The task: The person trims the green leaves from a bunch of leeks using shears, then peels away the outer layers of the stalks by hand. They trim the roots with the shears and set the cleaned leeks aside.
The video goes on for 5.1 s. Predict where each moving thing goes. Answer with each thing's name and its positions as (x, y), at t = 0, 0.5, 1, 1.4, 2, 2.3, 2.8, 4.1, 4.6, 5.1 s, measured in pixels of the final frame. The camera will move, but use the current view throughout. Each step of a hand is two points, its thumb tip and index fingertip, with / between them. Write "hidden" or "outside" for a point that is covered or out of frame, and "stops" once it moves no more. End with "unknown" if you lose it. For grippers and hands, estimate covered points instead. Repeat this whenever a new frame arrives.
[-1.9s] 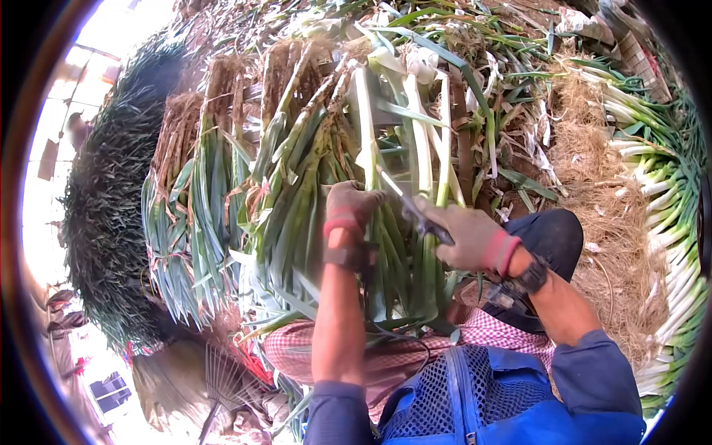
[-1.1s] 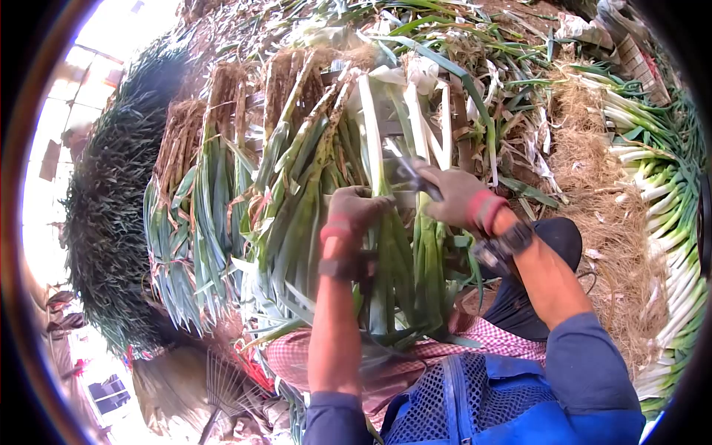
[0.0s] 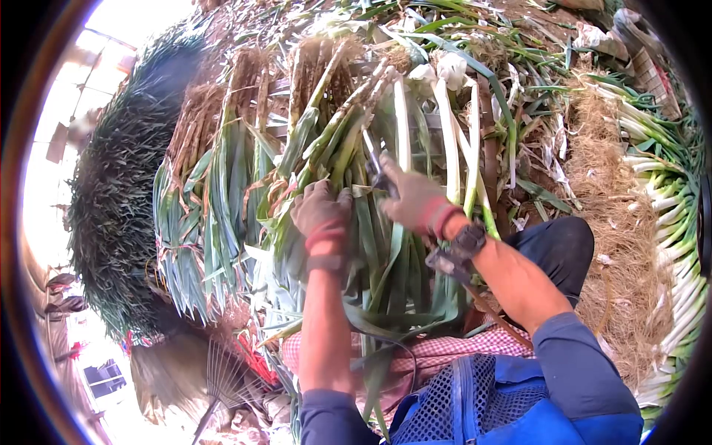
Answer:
air blow gun with metal nozzle: (380, 174) (405, 124) (415, 148) (471, 200) (413, 210) (373, 199) (392, 175) (484, 222) (445, 181) (438, 193)
leek: (338, 178) (350, 177) (363, 188) (415, 194) (450, 188) (450, 188) (450, 188) (450, 188) hidden hidden
leek: (310, 160) (310, 160) (310, 160) (310, 160) (313, 156) (321, 157) (333, 163) (403, 173) (452, 218) (461, 187)
leek: hidden hidden hidden hidden hidden hidden hidden hidden (400, 178) (387, 166)
left hand: (345, 187)/(327, 184) (353, 193)/(335, 182) (360, 200)/(345, 185) (422, 209)/(406, 196) (320, 170)/(308, 162) (318, 177)/(311, 172) (339, 183)/(320, 175) (416, 171)/(409, 180) (479, 248)/(468, 247) (397, 171)/(376, 160)
right hand: (386, 200)/(389, 154) (407, 149)/(410, 115) (418, 171)/(418, 133) (475, 242)/(477, 181) (426, 244)/(422, 185) (385, 234)/(381, 181) (396, 204)/(399, 158) (492, 254)/(488, 191) (461, 215)/(452, 159) (450, 222)/(443, 173)

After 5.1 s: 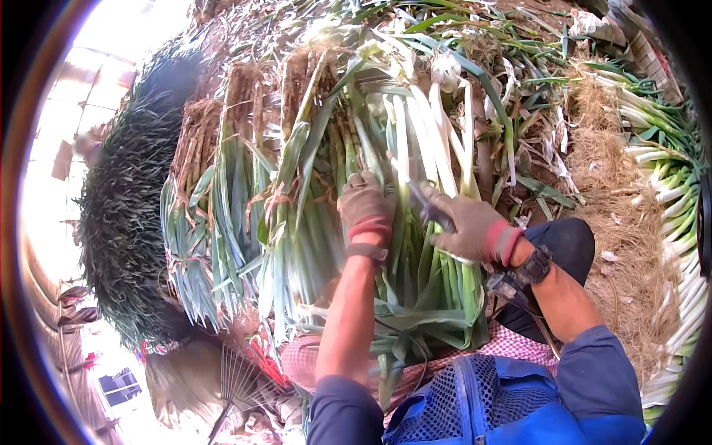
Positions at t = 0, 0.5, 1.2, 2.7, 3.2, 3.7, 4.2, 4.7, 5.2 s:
air blow gun with metal nozzle: (425, 202) (440, 188) (458, 192) (387, 204) (354, 136) (375, 157) (384, 154) (408, 170) (377, 154)
leek: (374, 178) (407, 171) (423, 173) (399, 209) (399, 209) (399, 209) hidden hidden hidden
leek: hidden (354, 165) (354, 165) (353, 191) (352, 186) (365, 186) (392, 218) (391, 223) (387, 165)
leek: hidden hidden hidden hidden hidden hidden (366, 197) (366, 197) (361, 177)
left hand: (387, 180)/(366, 171) (399, 159)/(399, 163) (412, 152)/(405, 155) (331, 189)/(339, 195) (296, 170)/(302, 162) (378, 196)/(363, 195) (405, 236)/(399, 228) (433, 237)/(421, 235) (380, 177)/(359, 178)
right hand: (438, 230)/(430, 181) (451, 221)/(444, 164) (464, 222)/(459, 175) (409, 233)/(390, 190) (372, 152)/(359, 120) (389, 177)/(376, 140) (398, 173)/(386, 139) (424, 201)/(409, 159) (396, 170)/(378, 138)

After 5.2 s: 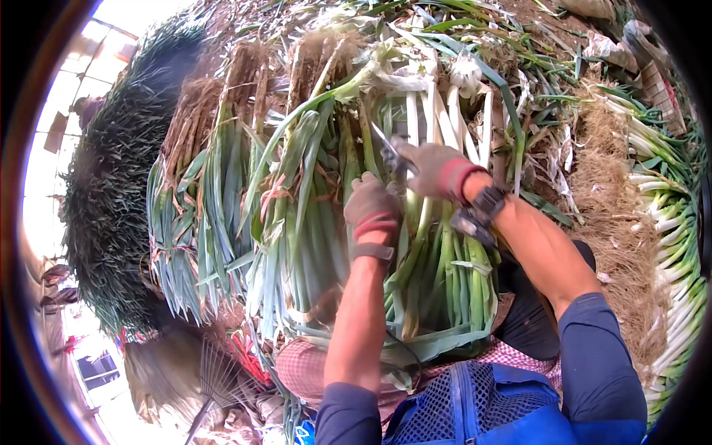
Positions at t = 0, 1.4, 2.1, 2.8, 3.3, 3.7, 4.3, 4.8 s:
air blow gun with metal nozzle: (395, 156) (393, 179) (384, 117) (407, 211) (372, 153) (364, 107) (419, 190) (437, 209)
leek: (372, 178) (365, 182) (371, 182) (405, 211) (388, 195) stops
leek: (350, 172) (350, 172) (350, 172) (350, 172) (350, 172) (353, 155) (372, 199) (404, 236)
left hand: (393, 180)/(369, 179) (353, 159)/(363, 162) (363, 135)/(350, 124) (411, 220)/(400, 211) (368, 180)/(349, 168) (369, 175)/(347, 161) (382, 209)/(369, 197) (417, 263)/(407, 246)
right hand: (415, 176)/(397, 139) (420, 205)/(398, 165) (404, 133)/(396, 119) (435, 232)/(420, 200) (396, 174)/(378, 140) (380, 123)/(365, 95) (448, 213)/(419, 174) (451, 247)/(434, 194)

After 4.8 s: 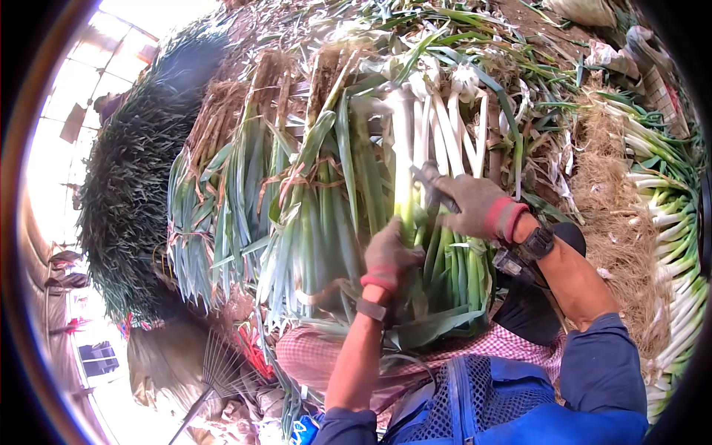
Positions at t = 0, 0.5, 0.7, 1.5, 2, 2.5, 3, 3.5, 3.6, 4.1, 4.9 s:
air blow gun with metal nozzle: (432, 187) (410, 179) (404, 172) (354, 191) (355, 172) (355, 108) (377, 139) (373, 127) (374, 131) (421, 206) (389, 169)
leek: (404, 211) (469, 197) (467, 191) (477, 183) stops
leek: (308, 156) (308, 156) (308, 156) (322, 170) (326, 169) (329, 162) (342, 174) (349, 177) (348, 175) (349, 175) (355, 182)
left hand: (417, 240)/(408, 226) (442, 242)/(442, 227) (426, 226)/(426, 216) (326, 198)/(319, 178) (328, 190)/(319, 169) (330, 187)/(318, 171) (347, 196)/(340, 187) (357, 192)/(353, 191) (356, 185)/(354, 188) (357, 181)/(353, 180) (357, 188)/(354, 185)
right hand: (444, 220)/(429, 176) (423, 208)/(414, 158) (416, 199)/(408, 153) (369, 221)/(363, 178) (361, 193)/(360, 154) (357, 123)/(363, 98) (384, 159)/(382, 126) (378, 141)/(377, 112) (382, 150)/(378, 119) (438, 246)/(423, 193) (400, 196)/(398, 155)

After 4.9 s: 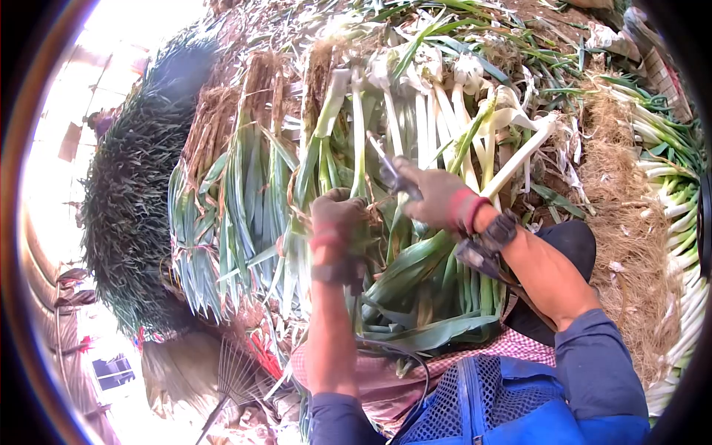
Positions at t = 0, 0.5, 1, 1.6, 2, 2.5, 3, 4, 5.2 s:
air blow gun with metal nozzle: (394, 176) (414, 196) (414, 196) (375, 214) (347, 212) (329, 127) (356, 220) (339, 111) (414, 146)
leek: (358, 191) (412, 195) (385, 196) stops
leek: hidden hidden (307, 199) (307, 199) (307, 199) (305, 189) (314, 193) (329, 184) (378, 175)
left hand: (360, 196)/(357, 193) (422, 208)/(420, 200) (311, 201)/(299, 199) (323, 204)/(308, 206) (322, 200)/(311, 195) (324, 196)/(314, 190) (328, 196)/(321, 189) (340, 193)/(333, 186) (318, 173)/(311, 175)
right hand: (408, 205)/(402, 158) (435, 218)/(420, 170) (428, 225)/(415, 176) (400, 241)/(383, 188) (363, 233)/(350, 190) (335, 143)/(332, 108) (370, 246)/(354, 195) (342, 125)/(341, 94) (415, 171)/(413, 127)

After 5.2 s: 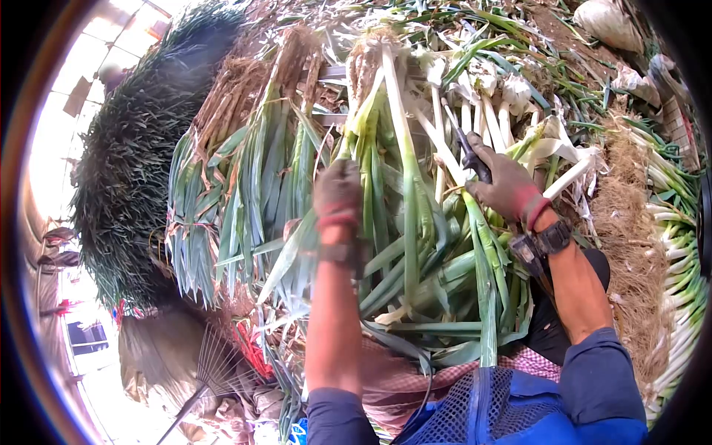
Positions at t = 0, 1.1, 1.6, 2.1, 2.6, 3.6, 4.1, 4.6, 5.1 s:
air blow gun with metal nozzle: (472, 156) (388, 202) (395, 113) (442, 140) (425, 122) (431, 131) (461, 127) (425, 170) (419, 116)
leek: (343, 161) (343, 170) (352, 167) (393, 185) (401, 180) (477, 189) (444, 187) stops
left hand: (360, 165)/(350, 165) (342, 190)/(336, 180) (356, 188)/(351, 179) (390, 207)/(386, 201) (395, 208)/(391, 201) (483, 234)/(472, 219) (415, 165)/(401, 162) (394, 166)/(380, 160) (393, 173)/(384, 168)
right hand: (470, 182)/(472, 137) (398, 225)/(389, 174) (398, 135)/(398, 97) (447, 166)/(446, 123) (427, 147)/(426, 114) (458, 151)/(433, 123) (465, 150)/(454, 111) (434, 189)/(425, 139) (425, 132)/(421, 102)

